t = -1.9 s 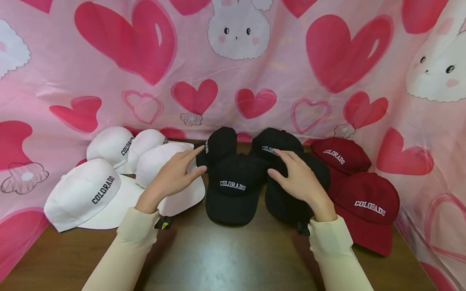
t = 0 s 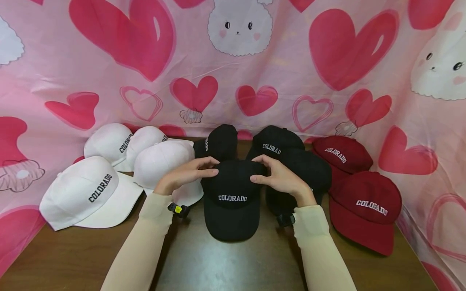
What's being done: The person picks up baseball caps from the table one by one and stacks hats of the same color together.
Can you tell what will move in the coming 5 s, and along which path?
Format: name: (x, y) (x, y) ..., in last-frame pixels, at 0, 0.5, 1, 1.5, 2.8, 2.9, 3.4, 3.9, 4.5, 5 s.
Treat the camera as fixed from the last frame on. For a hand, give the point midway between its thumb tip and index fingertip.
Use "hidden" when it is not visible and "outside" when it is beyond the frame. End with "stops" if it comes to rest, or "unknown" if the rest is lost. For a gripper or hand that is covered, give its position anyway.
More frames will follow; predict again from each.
black Colorado baseball cap: (232, 200) (233, 207) (229, 212) (230, 215) (224, 216) stops
black Colorado baseball cap: (302, 178) (302, 178) (302, 178) (302, 178) (302, 178) (302, 178) (302, 178) (302, 178) (302, 178) (290, 187)
left hand: (218, 170) (220, 177) (222, 179) (222, 183) (221, 176) (221, 175) (228, 163) (245, 168) (253, 176) (252, 176)
right hand: (251, 173) (252, 180) (252, 186) (251, 188) (257, 174) (263, 170) (307, 150) (327, 151) (322, 160) (322, 164)

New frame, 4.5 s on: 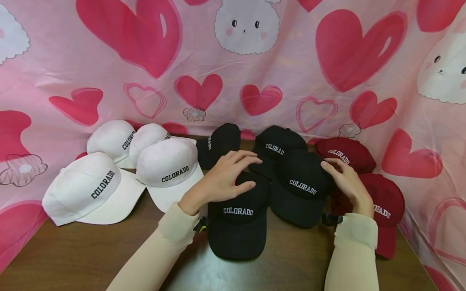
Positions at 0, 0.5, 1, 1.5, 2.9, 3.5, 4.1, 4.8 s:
black Colorado baseball cap: (301, 188) (302, 188) (301, 187) (304, 180) (262, 187) (256, 196) (244, 205) (241, 212)
left hand: (257, 175) (257, 176) (256, 174) (253, 169) (241, 153) (236, 175) (230, 177) (226, 182)
right hand: (326, 161) (326, 165) (329, 163) (335, 154) (287, 153) (274, 160) (274, 179) (271, 183)

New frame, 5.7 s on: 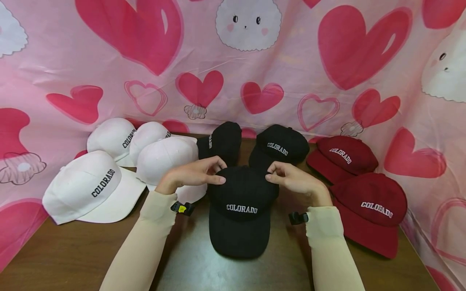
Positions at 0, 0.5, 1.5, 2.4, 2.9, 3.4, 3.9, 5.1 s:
black Colorado baseball cap: (278, 149) (278, 149) (278, 149) (278, 149) (278, 149) (278, 149) (276, 150) (287, 142)
left hand: (224, 177) (225, 174) (224, 171) (226, 164) (231, 157) (235, 156) stops
right hand: (269, 179) (269, 177) (269, 174) (289, 161) (298, 146) (306, 131) (298, 140) (313, 132)

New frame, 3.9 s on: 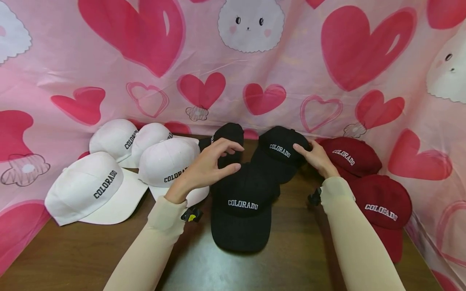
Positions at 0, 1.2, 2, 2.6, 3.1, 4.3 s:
black Colorado baseball cap: (280, 152) (298, 146) (295, 145) (266, 162) (254, 184) (249, 205)
left hand: (240, 160) (238, 157) (231, 150) (230, 142) (232, 147) (234, 169)
right hand: (301, 141) (316, 133) (325, 131) (299, 141) (281, 155) (273, 176)

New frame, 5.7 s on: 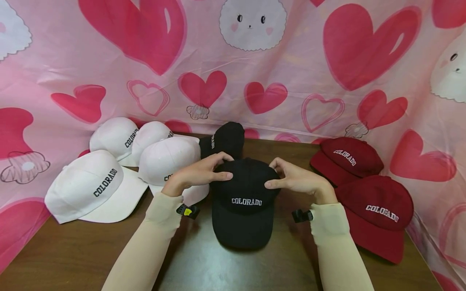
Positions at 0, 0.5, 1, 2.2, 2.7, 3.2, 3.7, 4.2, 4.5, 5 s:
left hand: (232, 171) (232, 170) (232, 169) (231, 164) (228, 154) (219, 142) (215, 139) stops
right hand: (269, 181) (269, 178) (269, 177) (275, 176) (279, 157) (266, 137) (249, 131) (241, 141) (238, 142) (238, 146)

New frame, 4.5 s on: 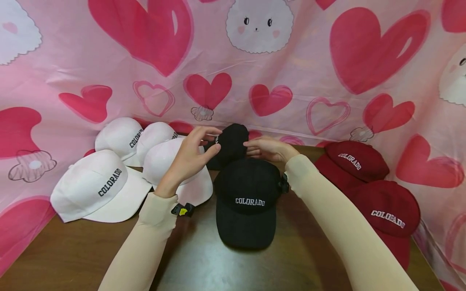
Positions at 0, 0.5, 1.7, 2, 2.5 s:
black Colorado baseball cap: (231, 145) (230, 145) (238, 140) (243, 131) (258, 125)
left hand: (219, 140) (218, 139) (217, 139) (215, 137) (210, 132)
right hand: (243, 144) (242, 147) (249, 130) (258, 117) (281, 110)

